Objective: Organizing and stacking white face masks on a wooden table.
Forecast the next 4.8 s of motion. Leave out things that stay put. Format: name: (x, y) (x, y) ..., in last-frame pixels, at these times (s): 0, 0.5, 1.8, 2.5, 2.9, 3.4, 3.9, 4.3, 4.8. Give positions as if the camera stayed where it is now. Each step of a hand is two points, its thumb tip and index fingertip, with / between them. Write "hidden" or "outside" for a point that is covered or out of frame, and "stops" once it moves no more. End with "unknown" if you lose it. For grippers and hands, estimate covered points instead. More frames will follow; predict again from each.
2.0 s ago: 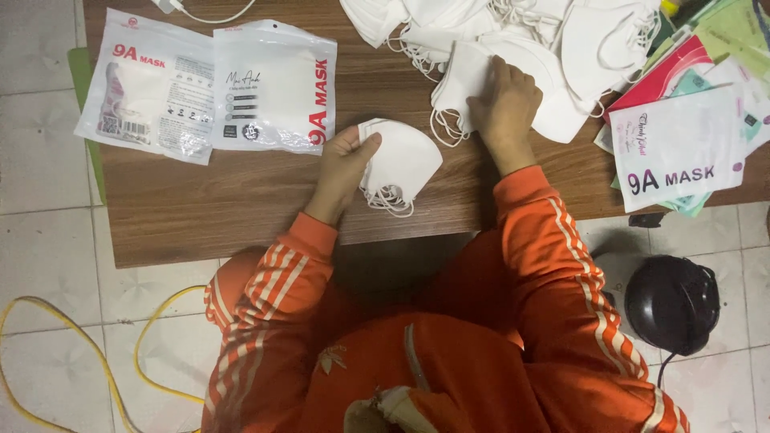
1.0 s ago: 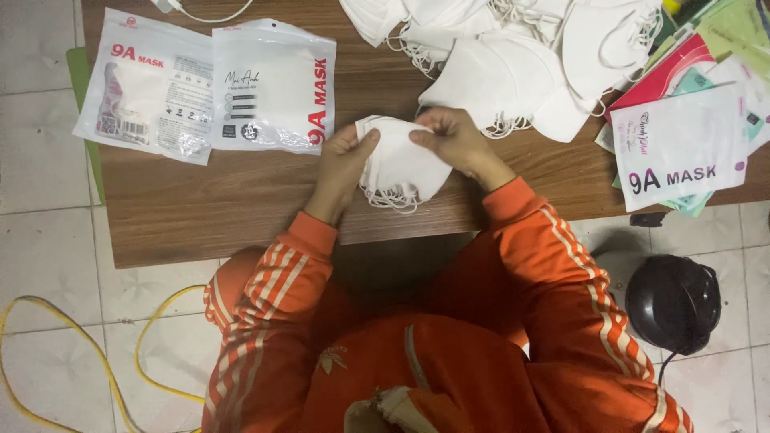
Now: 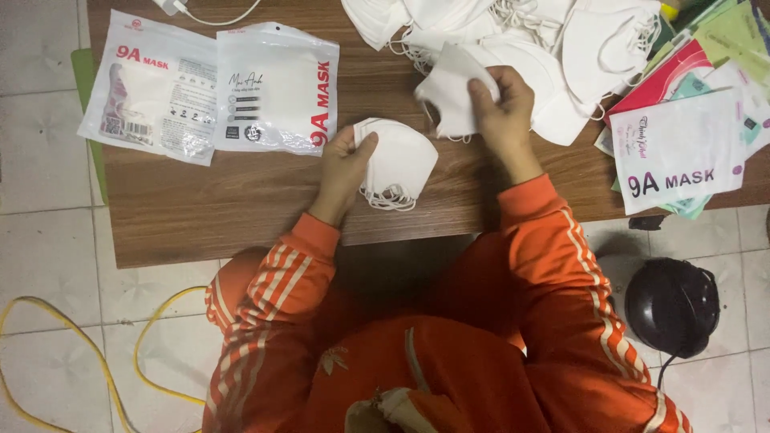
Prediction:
stack of white face masks: (398, 158) (398, 164) (400, 151) (385, 152) (400, 136) (419, 169) stops
white folded face mask: (455, 90) (404, 163) hidden hidden hidden hidden hidden hidden hidden
left hand: (372, 139)/(373, 127) (378, 140)/(373, 134) (373, 138)/(376, 128) (372, 148)/(367, 134) (386, 147)/(372, 122) (400, 177)/(396, 163) (402, 181)/(400, 161) stops
right hand: (473, 84)/(478, 77) (405, 148)/(409, 141) (407, 142)/(417, 142) (436, 132)/(416, 113) (409, 132)/(412, 104) outside outside outside outside

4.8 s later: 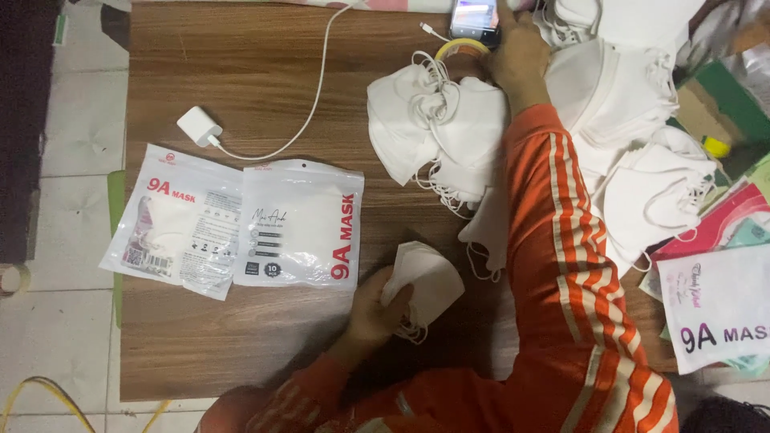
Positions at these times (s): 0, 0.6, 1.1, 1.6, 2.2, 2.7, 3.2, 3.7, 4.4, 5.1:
stack of white face masks: (427, 279) (426, 279) (424, 274) (418, 278) (380, 280) (386, 285) (390, 292) stops
left hand: (407, 293)/(407, 272) (406, 292)/(405, 271) (402, 286)/(397, 264) (398, 273)/(385, 243) (350, 240)/(367, 250) (357, 240)/(382, 254) (360, 241)/(381, 258) (364, 241)/(375, 262) stops
right hand: (483, 53)/outside (508, 43)/outside (473, 108)/(466, 91) (422, 270)/(426, 246) (394, 285)/(393, 257) (407, 274)/(400, 254) (402, 277)/(398, 249) (408, 276)/(401, 256) stops

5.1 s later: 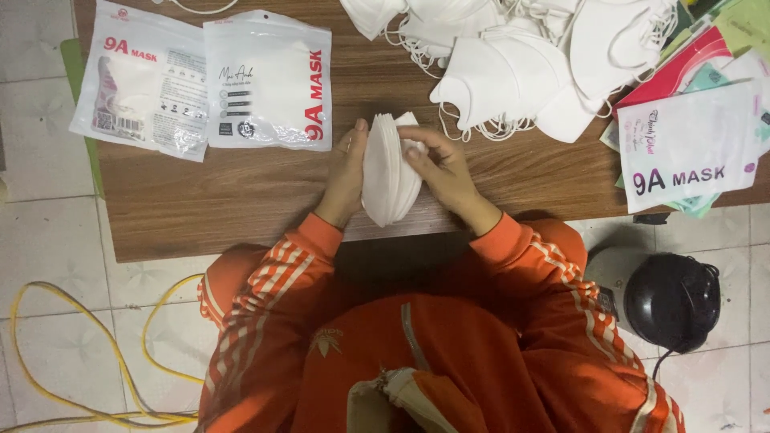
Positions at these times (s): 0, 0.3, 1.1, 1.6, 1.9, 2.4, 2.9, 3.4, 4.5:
stack of white face masks: (390, 168) (390, 168) (390, 169) (390, 169) (389, 169) (390, 167) (391, 167) (398, 168) (422, 159)
left hand: (360, 114)/(370, 139) (359, 116)/(371, 139) (360, 118)/(367, 141) (361, 115)/(368, 138) (359, 114)/(368, 139) (360, 115)/(369, 136) (362, 115)/(370, 135) (395, 143)/(384, 131) (435, 216)/(418, 160)
right hand: (404, 152)/(397, 132) (403, 152)/(400, 124) (406, 148)/(395, 129) (397, 159)/(396, 131) (403, 152)/(393, 132) (400, 151)/(402, 111) (397, 159)/(397, 130) (403, 156)/(408, 108) (440, 166)/(444, 142)

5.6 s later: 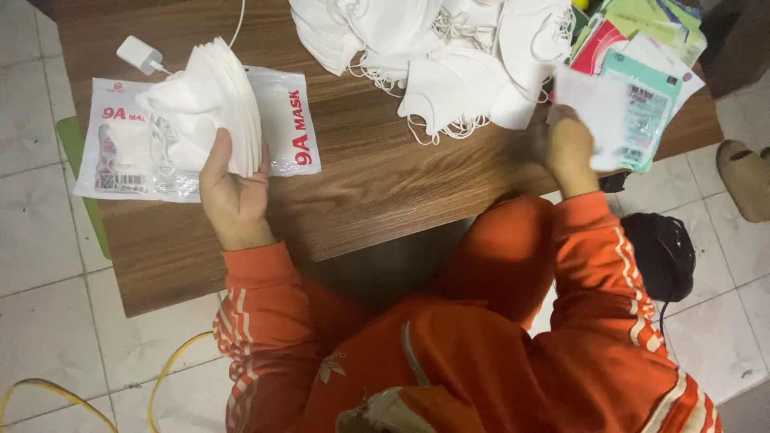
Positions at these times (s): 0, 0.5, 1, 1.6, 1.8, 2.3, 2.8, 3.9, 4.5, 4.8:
stack of white face masks: (214, 111) (242, 109) (390, 175) (453, 129) (459, 132) (389, 167) (386, 170) hidden hidden hidden
white 9A mask pouch with purple lettering: (596, 117) (366, 138) (348, 127) (349, 135) (340, 134) (328, 160) (318, 150) (369, 181) (336, 169) (111, 137)
left hand: (221, 134)/(225, 125) (251, 128)/(236, 112) (390, 193)/(386, 168) (382, 188)/(373, 182) (373, 173)/(368, 169) (367, 172)/(366, 165) (357, 163)/(356, 155) (433, 218)/(431, 195) (286, 160)/(279, 159) (83, 171)/(87, 178)
right hand: (543, 131)/(550, 113) (358, 141)/(352, 110) (398, 188)/(384, 166) (462, 136)/(459, 110) (465, 136)/(460, 106) (396, 171)/(395, 153) (390, 178)/(392, 166) (384, 168)/(390, 142) (370, 176)/(368, 122) (409, 121)/(408, 126)

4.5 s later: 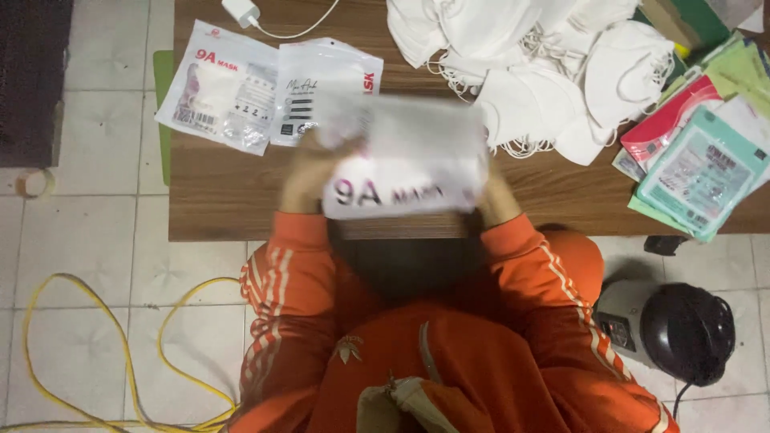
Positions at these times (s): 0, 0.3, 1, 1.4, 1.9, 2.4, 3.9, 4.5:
white 9A mask pouch with purple lettering: (403, 156) (206, 86) (195, 85) stops
white folded face mask: (503, 106) (503, 106) (485, 109) (484, 110) (484, 108) (485, 108) (415, 155) (412, 157)
white folded face mask: hidden hidden hidden hidden hidden hidden (482, 105) (438, 166)
left hand: (363, 136)/(356, 135) (180, 110)/(179, 118) (360, 130)/(356, 108) (402, 152)/(406, 140) (408, 152)/(414, 144) (411, 154)/(415, 147) (396, 143)/(397, 136) (404, 140)/(412, 140)
right hand: (434, 170)/(443, 118) (485, 125)/(481, 129) (498, 115)/(521, 79) (508, 105)/(514, 92) (497, 114)/(507, 95) (503, 109)/(506, 104) (494, 99)/(497, 94) (438, 149)/(440, 144)

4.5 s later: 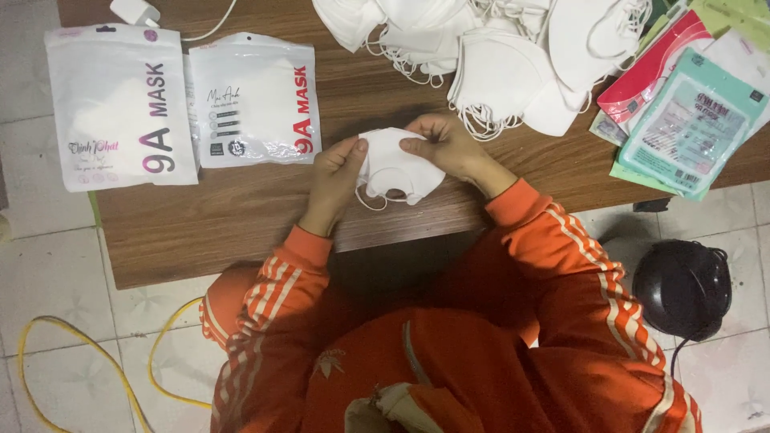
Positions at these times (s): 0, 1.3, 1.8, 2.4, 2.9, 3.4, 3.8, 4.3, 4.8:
white folded face mask: (491, 75) (479, 77) (407, 159) (398, 163) (393, 157) (392, 157) (392, 157) (379, 152) hidden
white folded face mask: hidden hidden (485, 72) (485, 72) (485, 72) (485, 72) (482, 71) (433, 114) (391, 151)
left hand: (361, 141)/(372, 137) (356, 142)/(362, 133) (352, 138)/(363, 133) (363, 140)/(368, 133) (360, 142)/(363, 132) (361, 142)/(366, 133) (362, 144)/(365, 135) (353, 138)/(356, 129) (352, 133)/(358, 129)
right hand: (401, 144)/(403, 139) (494, 71)/(492, 61) (409, 139)/(409, 130) (398, 141)/(401, 136) (491, 89)/(498, 52) (487, 90)/(504, 54) (501, 82)/(507, 66) (450, 100)/(456, 89) (398, 136)/(410, 131)

